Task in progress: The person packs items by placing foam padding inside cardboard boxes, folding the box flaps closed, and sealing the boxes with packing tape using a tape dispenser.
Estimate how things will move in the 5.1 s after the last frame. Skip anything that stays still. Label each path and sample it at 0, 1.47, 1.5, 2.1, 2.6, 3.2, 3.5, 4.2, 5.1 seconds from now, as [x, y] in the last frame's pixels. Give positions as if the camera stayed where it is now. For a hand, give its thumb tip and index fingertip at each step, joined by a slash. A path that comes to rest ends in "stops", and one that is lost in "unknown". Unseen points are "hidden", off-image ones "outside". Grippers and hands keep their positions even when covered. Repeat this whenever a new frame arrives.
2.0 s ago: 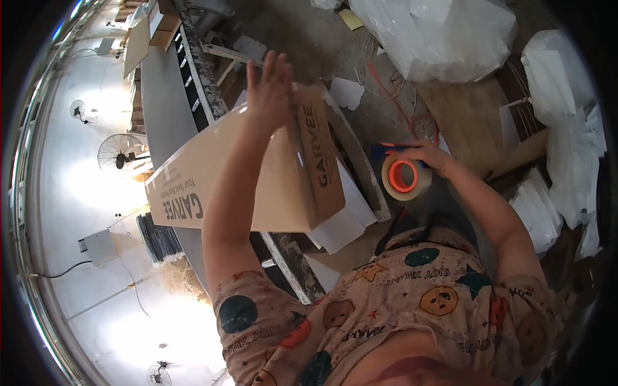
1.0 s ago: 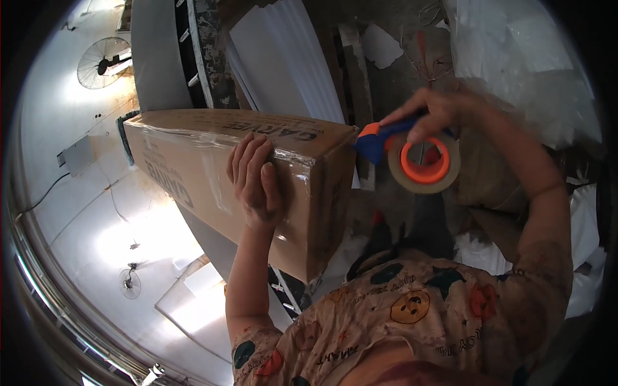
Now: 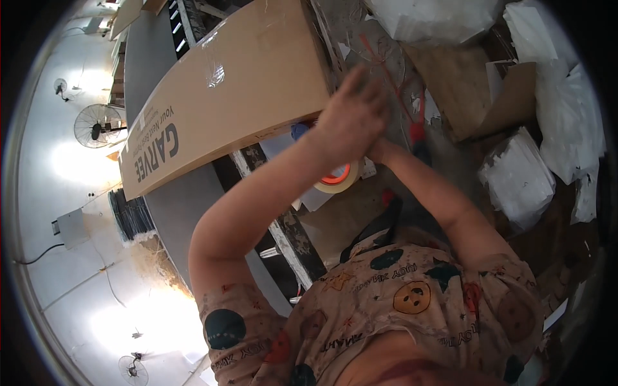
taped long GARVEE cardboard box: [227, 101] [233, 158] [233, 158] [117, 27] stops
blue and orange tape dispenser: [331, 166] [445, 72] [441, 66] outside outside outside outside outside outside
long white foam sheet: [285, 154] [285, 154] [285, 154] [285, 154] [285, 154] [265, 120] [264, 76] outside outside
left hand: [366, 126]/[380, 109] [242, 37]/[240, 57] [239, 34]/[239, 57] [275, 32]/[271, 37] [285, 80]/[284, 88] [278, 105]/[264, 108] [268, 81]/[254, 81] outside outside
right hand: [333, 157]/[323, 135] [446, 57]/[439, 63] [444, 51]/[437, 58] outside outside outside outside outside outside

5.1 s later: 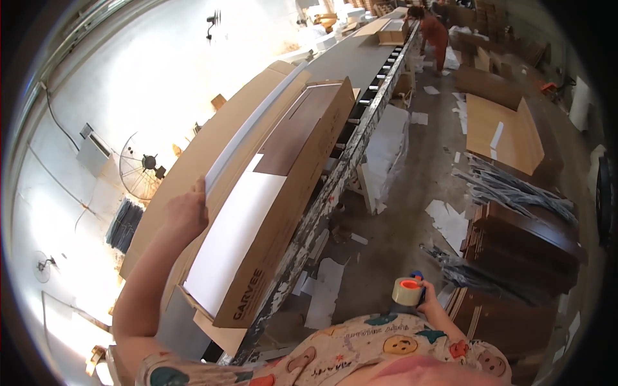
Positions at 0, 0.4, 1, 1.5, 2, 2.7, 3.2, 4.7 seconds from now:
blue and orange tape dispenser: [409, 290] [431, 194] [397, 105] [346, 97] [340, 103] stops
long white foam sheet: [237, 140] [264, 131] [287, 137] [291, 140] [291, 148] [267, 185] [257, 204] [242, 266]
long GARVEE cardboard box with lid flap: [266, 198] [266, 198] [266, 198] [266, 198] [266, 198] [266, 198] [270, 225] [260, 269]
left hand: [199, 215]/[197, 183] [266, 148]/[269, 121] [296, 172]/[294, 165] [298, 159]/[280, 155] [294, 147]/[273, 151] [289, 140]/[271, 151] [274, 213]/[267, 227] [216, 317]/[199, 319]
right hand: [420, 282]/[409, 282] [440, 190]/[430, 190] [406, 103]/[399, 105] [348, 91]/[347, 93] [332, 83]/[333, 80] [317, 79]/[318, 84] [314, 133]/[308, 134] [273, 198]/[261, 197]

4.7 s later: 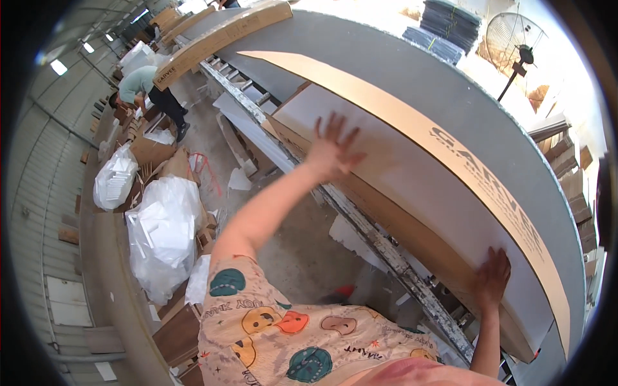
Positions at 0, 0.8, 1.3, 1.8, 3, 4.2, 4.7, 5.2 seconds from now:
blue and orange tape dispenser: [532, 350] [532, 350] [532, 350] hidden hidden [516, 311] [487, 335] [529, 341]
long white foam sheet: [425, 193] [393, 177] [458, 189] [458, 189] hidden hidden hidden hidden
long GARVEE cardboard box with lid flap: [420, 198] [395, 180] [451, 201] [479, 218] [484, 233] [496, 239] [485, 228] [473, 213]
left hand: [359, 155]/[358, 131] [288, 96]/[296, 89] [438, 260]/[453, 247] [442, 242]/[449, 217] [497, 304]/[513, 287] [489, 289]/[514, 275] [490, 284]/[512, 270] [496, 291]/[514, 283]
right hand: [487, 268]/[494, 251] [488, 260]/[491, 244] [467, 212]/[469, 203] [547, 279]/[569, 241] [529, 266]/[542, 252] [527, 324]/[516, 333] [501, 355]/[499, 348] [540, 368]/[548, 350]

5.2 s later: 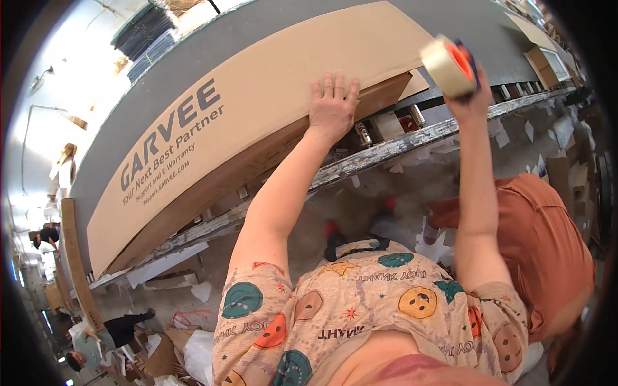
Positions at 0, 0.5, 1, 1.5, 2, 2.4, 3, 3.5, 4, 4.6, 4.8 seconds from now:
blue and orange tape dispenser: [451, 67] [381, 76] [412, 188] [364, 27] [409, 84] [429, 102] [380, 83] [363, 88] [387, 139] [397, 127] [392, 127]
long GARVEE cardboard box with lid flap: [261, 111] [252, 118] [262, 108] [256, 111] [254, 114] [270, 109] [262, 90] stops
left hand: [355, 102]/[355, 80] [343, 109]/[351, 85] [346, 108]/[348, 93] [344, 105]/[345, 88] [342, 103]/[341, 88] [364, 102]/[341, 95] [343, 67]/[344, 68] [339, 69]/[342, 76] [340, 94]/[338, 102] [344, 72]/[347, 102] [340, 69]/[349, 99]
right hand: [478, 65]/[460, 51] [350, 60]/[363, 62] [398, 182]/[406, 170] outside [404, 51]/[399, 64] [446, 74]/[424, 78] [387, 52]/[372, 52] [367, 58]/[360, 52] [394, 104]/[371, 104] [419, 108]/[396, 98] [408, 109]/[396, 94]

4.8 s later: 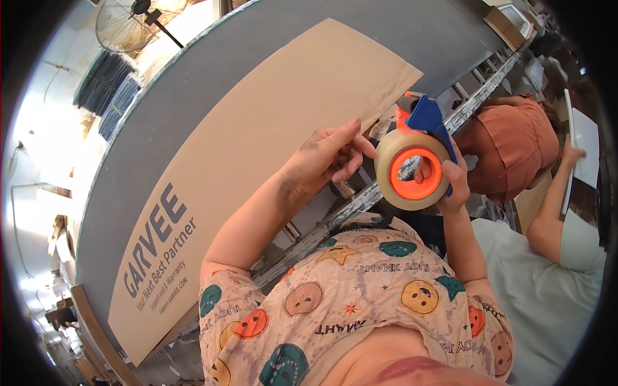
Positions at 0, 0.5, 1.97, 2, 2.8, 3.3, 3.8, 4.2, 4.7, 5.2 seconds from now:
blue and orange tape dispenser: [415, 162] [398, 166] [346, 156] [345, 159] [324, 158] [347, 175] [354, 171] [216, 142] [196, 153] [196, 153]
long GARVEE cardboard box with lid flap: [246, 174] [246, 174] [229, 203] [230, 206] [238, 202] [234, 209] [214, 218] [214, 213] [192, 238] [169, 271]
left hand: [350, 115]/[369, 155] [352, 121]/[360, 157] [312, 130]/[315, 116] [310, 130]/[313, 116] [288, 178]/[279, 156] [293, 171]/[285, 153] [313, 154]/[295, 110] [227, 245]/[198, 239] [219, 255]/[189, 258] [191, 297]/[174, 301]
right hand: [449, 162]/[425, 131] [414, 195]/[403, 158] [342, 169]/[336, 138] [339, 169]/[334, 138] [318, 170]/[314, 146] [333, 180]/[338, 162] [335, 187]/[332, 168] [212, 124]/[211, 131] [204, 207]/[179, 196] [209, 275]/[175, 269]

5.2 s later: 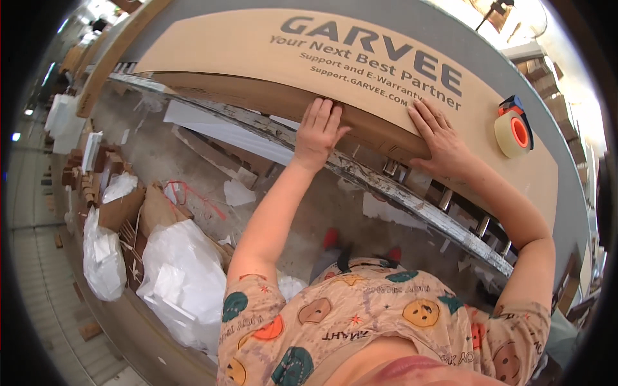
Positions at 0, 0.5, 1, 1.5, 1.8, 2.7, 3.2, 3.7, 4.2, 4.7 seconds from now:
blue and orange tape dispenser: [514, 129] [514, 129] [514, 129] [514, 129] [514, 129] [477, 98] [452, 150] [383, 164] [359, 160] [319, 117]
long GARVEE cardboard box with lid flap: [420, 101] [397, 97] [383, 80] [353, 70] [351, 66] [366, 76] [320, 65] [314, 66] [327, 70] [308, 47]
left hand: [347, 130]/[338, 105] [374, 134]/[377, 107] [361, 133]/[359, 102] [359, 124]/[355, 94] [361, 134]/[369, 95] [337, 119]/[343, 80] [353, 112]/[362, 89] [345, 108]/[357, 92] [360, 114]/[402, 87] [206, 88]/[194, 67]
right hand: [415, 155]/[413, 108] [408, 150]/[407, 109] [372, 74]/[379, 53] [386, 25]/[397, 25] [381, 29]/[392, 29] [488, 103]/[486, 115] [457, 132]/[455, 124] [347, 145]/[376, 131] [342, 137]/[358, 135] [290, 89]/[294, 79]

